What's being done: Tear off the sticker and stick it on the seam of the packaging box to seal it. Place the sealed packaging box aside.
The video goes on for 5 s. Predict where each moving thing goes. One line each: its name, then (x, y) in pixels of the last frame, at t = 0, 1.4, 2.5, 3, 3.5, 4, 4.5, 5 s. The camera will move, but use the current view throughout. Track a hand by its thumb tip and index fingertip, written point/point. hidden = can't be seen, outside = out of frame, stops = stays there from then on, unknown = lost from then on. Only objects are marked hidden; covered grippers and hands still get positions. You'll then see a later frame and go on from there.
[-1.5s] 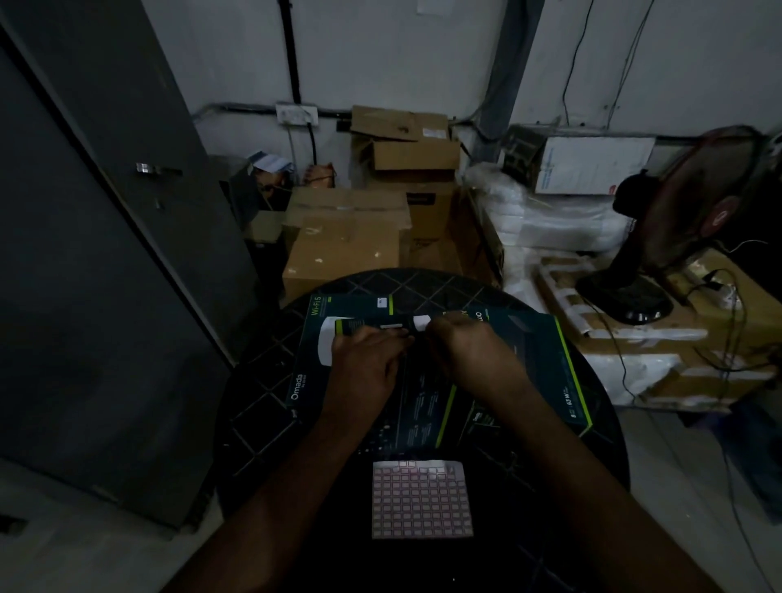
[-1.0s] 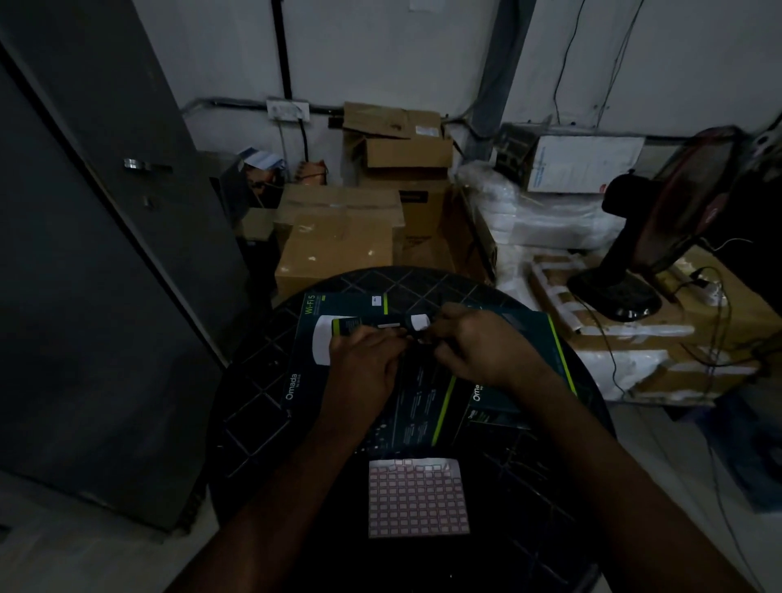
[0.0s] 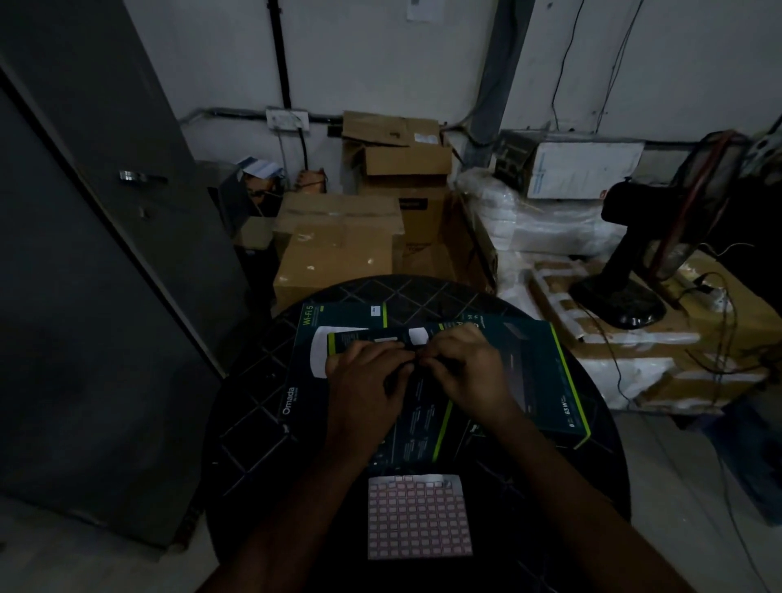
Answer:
dark green Omada AC1350 box: (409, 399) (409, 392) (431, 455) (416, 391) (428, 367) (467, 355) (529, 345) (533, 354)
small red-bordered sticker: (415, 353) (422, 361) (454, 477) hidden hidden hidden hidden hidden
left hand: (411, 366)/(413, 353) (334, 378)/(340, 366) (357, 429)/(360, 430) (340, 416)/(359, 375) (384, 399)/(357, 329) (451, 408)/(442, 342) (515, 371)/(503, 334) (524, 379)/(511, 346)
right hand: (426, 360)/(421, 357) (483, 368)/(487, 354) (488, 404)/(503, 411) (499, 392)/(476, 394) (455, 426)/(474, 350) (485, 416)/(509, 339) (544, 377)/(549, 334) (550, 389)/(550, 345)

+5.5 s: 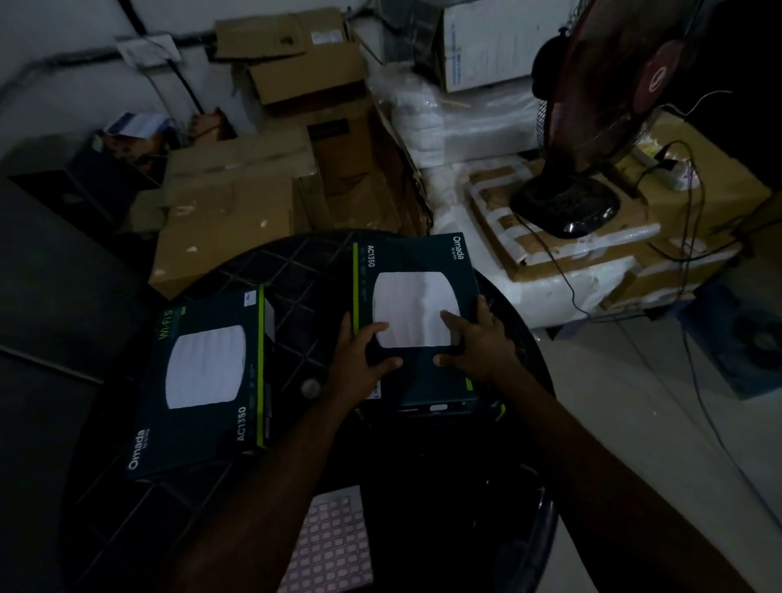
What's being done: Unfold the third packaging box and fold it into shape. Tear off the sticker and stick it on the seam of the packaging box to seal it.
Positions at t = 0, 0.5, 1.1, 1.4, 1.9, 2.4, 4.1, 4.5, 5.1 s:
dark green Omada AC1350 box: (204, 379) (211, 377) (227, 370) (208, 387) (240, 439) (230, 453) (244, 416) (236, 412) (230, 414)
sheet of red-bordered stickers: (328, 542) (328, 542) (328, 542) (328, 542) (328, 542) (328, 542) (328, 542) (328, 542) (309, 520)
left hand: (401, 361)/(387, 326) (233, 465)/(223, 422) (147, 508)/(133, 450) (77, 486)/(29, 430) outside (53, 511)/(61, 494) (88, 506)/(63, 444) (82, 481)/(57, 420) (92, 523)/(115, 481)
right hand: (435, 360)/(445, 309) (290, 440)/(281, 400) (197, 494)/(226, 410) (180, 462)/(178, 387) (182, 467)/(181, 369) (98, 486)/(92, 481) (273, 422)/(294, 377) unknown

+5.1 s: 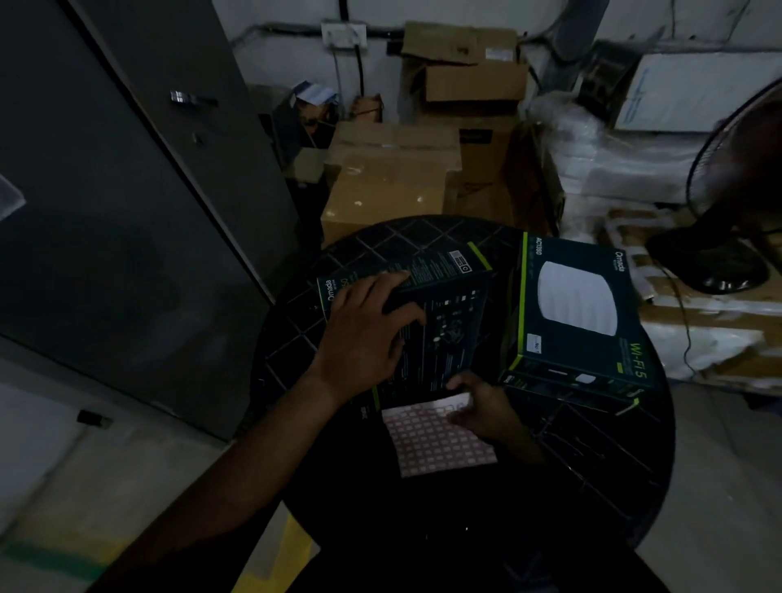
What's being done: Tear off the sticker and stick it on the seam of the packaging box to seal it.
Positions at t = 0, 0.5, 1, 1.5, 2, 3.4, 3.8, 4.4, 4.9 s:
dark green Omada AC1350 box: (415, 328) (412, 308) (414, 306) (418, 306) (414, 334) (412, 343) (411, 346) (412, 344) (417, 349)
sheet of red-bordered stickers: (437, 434) (412, 394) (408, 388) (408, 383) (431, 455) stops
small red-bordered sticker: hidden hidden hidden (450, 345) hidden hidden (420, 306) stops
left hand: (394, 344)/(419, 321) (423, 354)/(419, 346) (417, 352)/(410, 349) (419, 358)/(412, 350) (419, 351)/(422, 296) (391, 327)/(407, 316) (401, 324)/(406, 320) (402, 319)/(401, 314) (373, 323)/(374, 304)
right hand: (447, 421)/(447, 392) (427, 372)/(454, 333) (442, 358)/(431, 345) (450, 364)/(449, 347) (470, 438)/(467, 415) (413, 298)/(449, 286) (437, 312)/(449, 290) (430, 302)/(421, 301) (455, 310)/(452, 290)

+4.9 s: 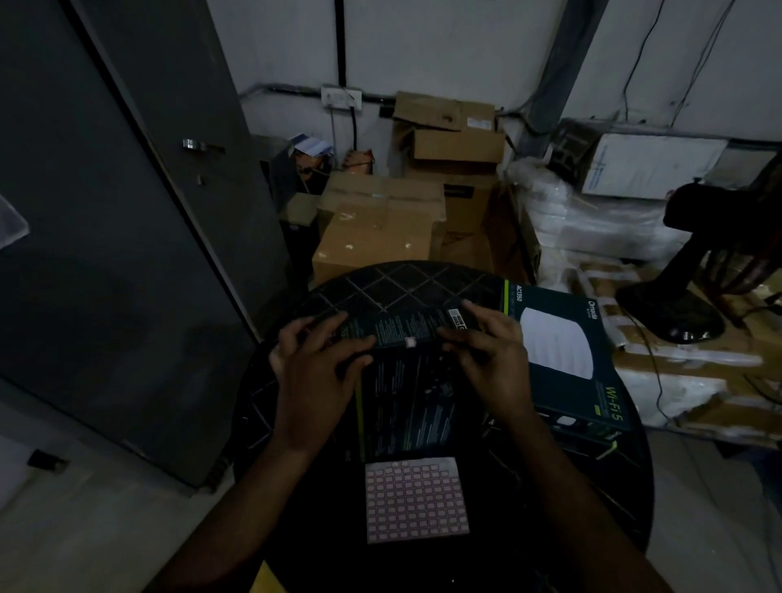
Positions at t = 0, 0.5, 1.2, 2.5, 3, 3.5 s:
dark green Omada AC1350 box: (409, 385) (409, 385) (387, 364) (398, 352) (397, 380) (405, 378)
left hand: (369, 359)/(370, 341) (331, 366)/(333, 356) (363, 371)/(342, 268) (385, 367)/(398, 313) (353, 349)/(359, 327) (368, 354)/(374, 350)
right hand: (445, 349)/(443, 330) (468, 349)/(475, 337) (397, 372)/(408, 311) (417, 381)/(424, 296) (410, 362)/(396, 324) (399, 359)/(401, 353)

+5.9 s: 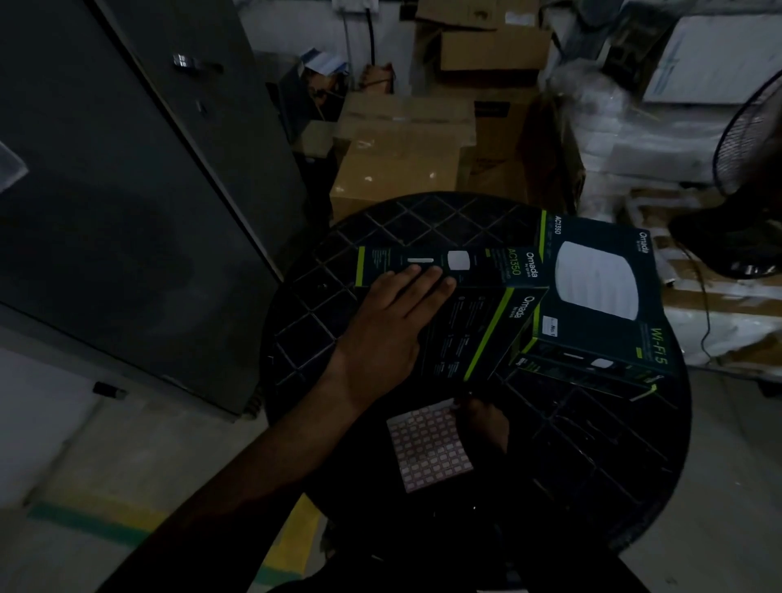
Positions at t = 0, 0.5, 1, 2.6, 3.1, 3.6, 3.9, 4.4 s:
dark green Omada AC1350 box: (445, 312) (445, 312) (443, 311) (444, 298) (444, 294) (441, 297) (446, 295) (443, 308)
small red-bordered sticker: hidden hidden (454, 383) (431, 321) (431, 321) (436, 324) (441, 313) (443, 277)
left hand: (410, 332)/(445, 276) (410, 334)/(447, 276) (417, 325)/(447, 271) (428, 336)/(430, 323) (430, 335)/(430, 323) (432, 342)/(437, 325) (428, 337)/(441, 317) (432, 333)/(442, 276)

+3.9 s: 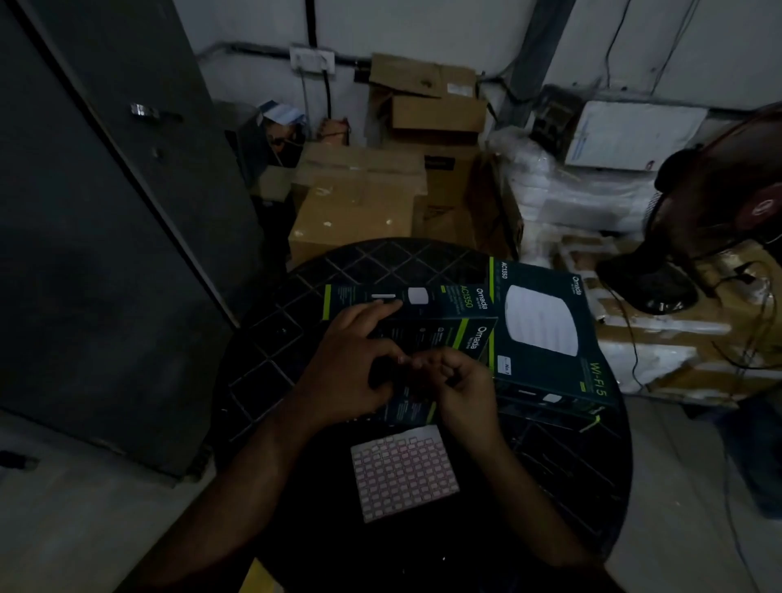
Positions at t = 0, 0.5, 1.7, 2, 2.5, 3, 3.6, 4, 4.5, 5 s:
dark green Omada AC1350 box: (409, 342) (407, 355) (406, 356) (405, 357) (406, 361) (407, 361) (408, 359) (406, 362) (404, 367) (401, 355)
small red-bordered sticker: (406, 359) (406, 326) hidden hidden (408, 318) (415, 324) (414, 323) (416, 330) (417, 332) hidden
left hand: (394, 384)/(406, 363) (398, 380)/(406, 324) (382, 336)/(402, 317) (393, 330)/(404, 319) (400, 332)/(403, 322) (400, 332)/(404, 321) (356, 332)/(355, 316) (331, 337)/(335, 320) (329, 318)/(341, 304) (330, 332)/(334, 340)
right hand: (413, 361)/(410, 361) (419, 329)/(413, 326) (423, 318)/(422, 308) (416, 316)/(420, 297) (422, 326)/(417, 322) (429, 327)/(426, 318) (478, 334)/(483, 320) (489, 339)/(495, 329) (474, 314)/(478, 292) (467, 347)/(485, 358)

